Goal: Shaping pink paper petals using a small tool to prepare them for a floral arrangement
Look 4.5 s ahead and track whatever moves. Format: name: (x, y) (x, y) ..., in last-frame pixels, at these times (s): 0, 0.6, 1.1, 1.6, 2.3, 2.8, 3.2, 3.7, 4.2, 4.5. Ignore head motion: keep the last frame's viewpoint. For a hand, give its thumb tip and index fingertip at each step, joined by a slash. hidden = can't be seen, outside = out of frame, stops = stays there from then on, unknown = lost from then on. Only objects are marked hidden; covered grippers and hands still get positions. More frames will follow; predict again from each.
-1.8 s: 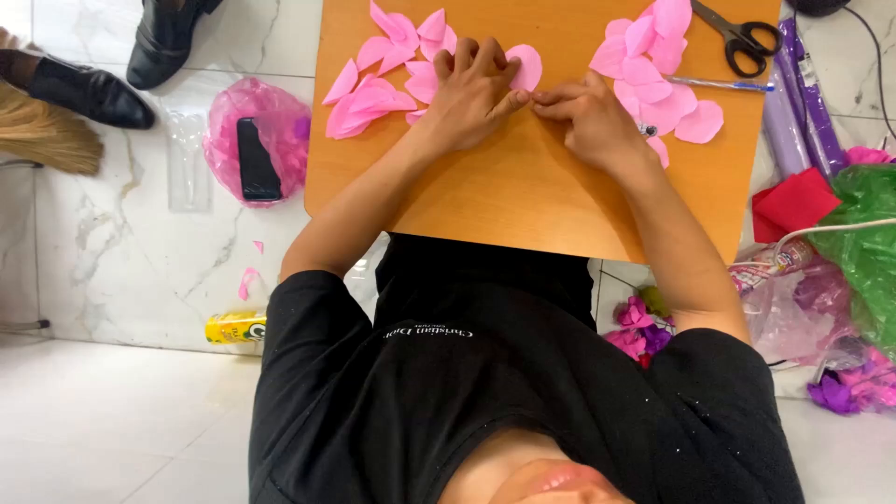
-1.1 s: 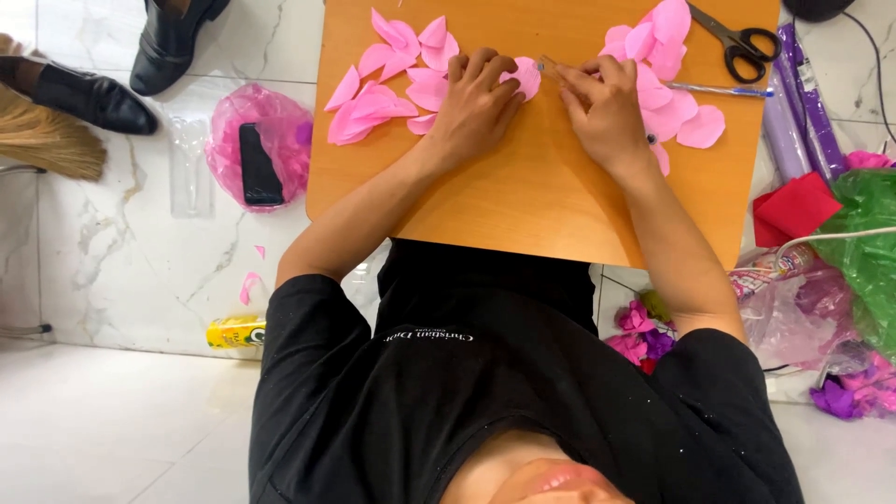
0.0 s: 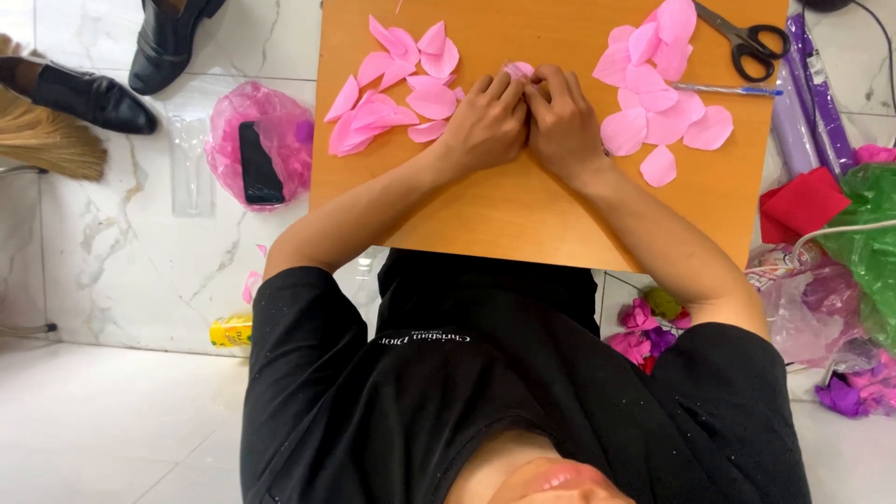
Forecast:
small clear plastic ruler: (519, 74) (511, 71) (523, 64) (527, 61) (554, 54) (531, 67) (539, 75) (547, 82) (540, 73) (539, 70)
left hand: (523, 114)/(523, 103) (510, 107)/(504, 106) (521, 103)/(514, 97) (523, 108)/(510, 98) (527, 113)/(513, 95) (532, 113)/(515, 94) (532, 116)/(512, 97) (525, 104)/(509, 104) (534, 117)/(520, 96) (531, 119)/(515, 96)
right hand: (530, 92)/(526, 90) (517, 89)/(512, 65) (537, 69)/(537, 70) (534, 65)/(545, 72) (566, 57)/(570, 68) (537, 74)/(545, 75) (549, 82)/(556, 83) (566, 81)/(571, 87) (550, 71)/(552, 67) (547, 67)/(553, 67)

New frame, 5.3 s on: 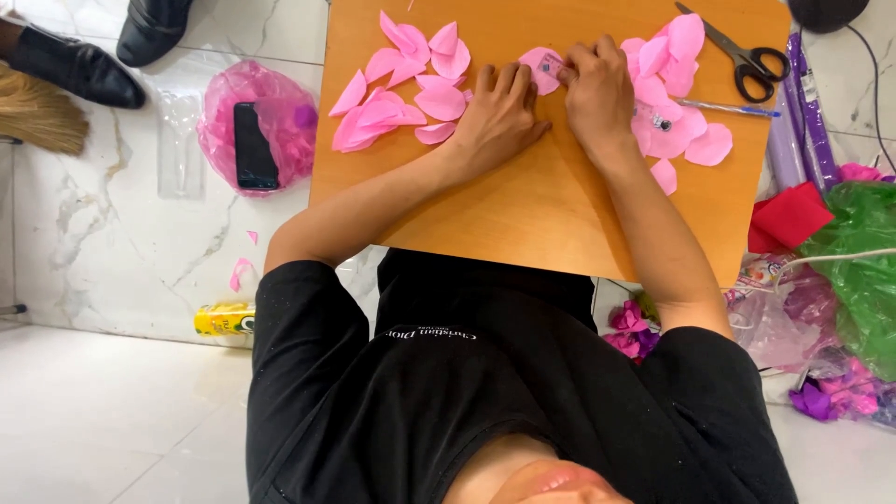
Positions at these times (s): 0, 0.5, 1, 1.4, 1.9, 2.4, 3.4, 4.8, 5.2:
small clear plastic ruler: (556, 69) (560, 60) (564, 51) (583, 37) (545, 66) (536, 68) (550, 50) (578, 40) (577, 41)
pink paper petal: (542, 70) (547, 71) (552, 71) (557, 79) (557, 79) (546, 74) (553, 70) (574, 78) (566, 100)
left hand: (549, 124)/(527, 81) (548, 125)/(527, 84) (548, 123)/(525, 81) (547, 126)/(526, 83) (548, 129)/(527, 95) (548, 126)/(530, 104) (547, 128)/(522, 104) (557, 148)/(562, 77) (534, 111)/(541, 105)
right hand: (561, 69)/(569, 70) (566, 61)/(575, 69) (574, 56)/(581, 62) (594, 48)/(599, 47) (552, 70)/(564, 67) (547, 67)/(563, 81) (551, 43)/(573, 67) (582, 44)/(590, 45) (582, 49)/(591, 48)

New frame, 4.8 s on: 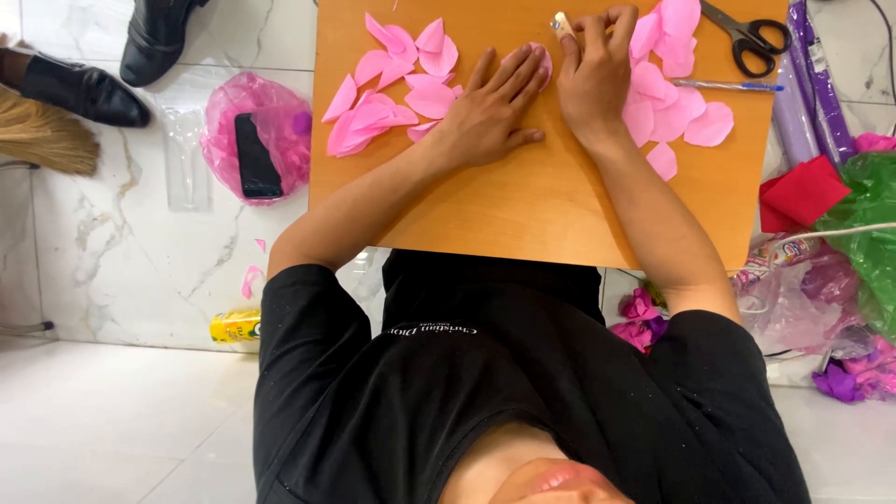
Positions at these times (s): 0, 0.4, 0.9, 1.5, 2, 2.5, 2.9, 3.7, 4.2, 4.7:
small clear plastic ruler: (561, 25) (560, 26) (561, 22) (571, 33) (610, 24) (612, 16) (612, 133) (589, 24) (555, 24) (534, 58)
pink paper petal: (539, 64) (534, 87) (516, 81) (562, 54) (592, 61) (591, 55) (638, 55) stops
pink paper petal: (438, 56) (438, 56) (438, 56) (438, 56) (438, 56) hidden hidden hidden (538, 92) (525, 61)
pointed pink paper petal: (431, 36) (431, 36) (431, 36) (431, 36) (431, 36) (436, 37) (448, 28) (488, 36) (483, 30) (483, 30)
left hand: (547, 136)/(547, 65) (522, 101)/(528, 94) (507, 65)/(509, 34) (490, 44)/(492, 21) (510, 61)/(511, 34) (479, 78)/(482, 62) (477, 79)/(473, 45) (472, 72)/(493, 56) (535, 102)/(524, 106) (529, 116)/(519, 83)
right hand: (565, 28)/(574, 30) (566, 34)/(575, 32) (565, 34)/(576, 7) (553, 50)/(573, 52) (594, 47)/(612, 39) (591, 32)/(613, 33) (623, 8)/(593, 28) (593, 36)/(591, 45) (551, 48)/(559, 10) (538, 70)/(532, 56)

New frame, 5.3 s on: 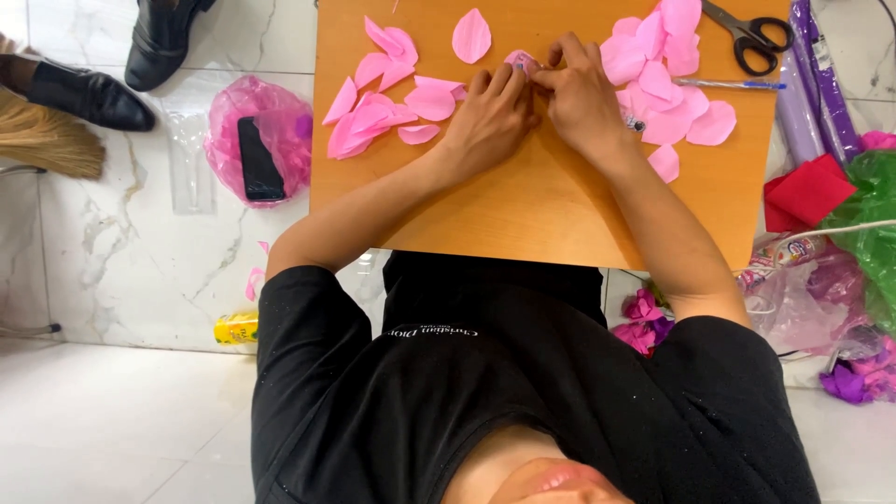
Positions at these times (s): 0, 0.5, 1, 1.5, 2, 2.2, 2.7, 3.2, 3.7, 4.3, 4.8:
small clear plastic ruler: (526, 63) (527, 61) (530, 57) (539, 43) (532, 56) (531, 56) (529, 55) (540, 54) (537, 73) stops
pink paper petal: (519, 63) (522, 62) (526, 64) (531, 64) (524, 55) (523, 58) (525, 58) (523, 88) (522, 74) (529, 79) (529, 80)
left hand: (535, 106)/(530, 77) (536, 101)/(525, 86) (537, 104)/(520, 95) (536, 107)/(523, 97) (527, 109)/(523, 73) (527, 109)/(521, 79) (521, 103)/(521, 71) (509, 96)/(528, 90) (533, 122)/(515, 98) (536, 133)/(520, 87) (531, 125)/(513, 103)
right hand: (532, 78)/(524, 78) (544, 73)/(531, 62) (543, 63)/(532, 53) (558, 69)/(534, 39) (553, 69)/(535, 56) (551, 72)/(532, 58) (557, 64)/(533, 49) (557, 57)/(553, 40) (547, 67)/(548, 61) (541, 73)/(553, 71) (535, 74)/(554, 75)

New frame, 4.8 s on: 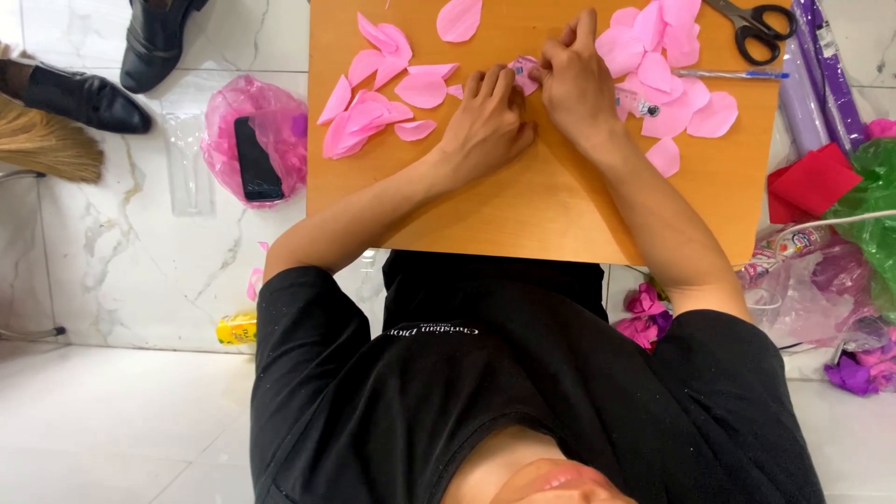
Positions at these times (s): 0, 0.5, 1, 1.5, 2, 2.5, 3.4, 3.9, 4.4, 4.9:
small clear plastic ruler: (526, 70) (530, 60) (533, 47) (557, 25) (572, 9) (565, 35) (547, 26) (528, 56) (513, 62) (518, 62)
pink paper petal: (524, 74) (524, 74) (525, 73) (530, 76) (557, 103) (577, 104) hidden hidden hidden hidden
pointed pink paper petal: (458, 20) (458, 20) (458, 20) (458, 20) (458, 20) (479, 28) (518, 62) (515, 59) stops
left hand: (527, 120)/(508, 98) (525, 121)/(508, 101) (525, 121)/(511, 104) (529, 101)/(526, 85) (556, 168)/(576, 118) (463, 72)/(476, 45) (513, 87)/(508, 68) (486, 80)/(496, 72) (499, 73)/(500, 54) (503, 71)/(491, 56)
right hand: (531, 67)/(550, 69) (539, 55)/(552, 58) (537, 43)/(551, 49) (560, 20)/(579, 35) (574, 14)/(590, 20) (545, 90)/(584, 36) (554, 53)/(554, 40) (548, 75)/(543, 76) (533, 73)/(520, 73) (543, 77)/(529, 80)

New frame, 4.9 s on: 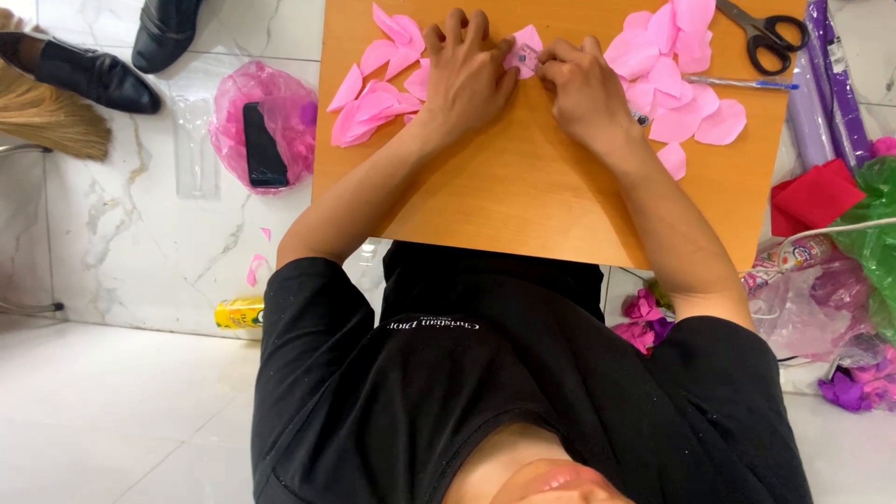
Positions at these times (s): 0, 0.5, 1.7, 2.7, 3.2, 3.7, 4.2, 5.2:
small clear plastic ruler: (529, 57) (538, 62) (542, 32) (527, 64) (531, 46) (515, 49) (516, 46) (527, 28)
left hand: (514, 65)/(502, 50) (512, 64)/(503, 44) (502, 62)/(520, 44) (522, 73)/(504, 82) (529, 95)/(510, 91) (530, 95)/(515, 91) (533, 92)/(521, 90) (536, 93)/(517, 83)
right hand: (553, 74)/(539, 76) (552, 73)/(544, 77) (566, 60)/(541, 30) (546, 95)/(525, 82) (551, 71)/(534, 55) (544, 73)/(523, 69) (557, 69)/(524, 57) (568, 62)/(534, 41)

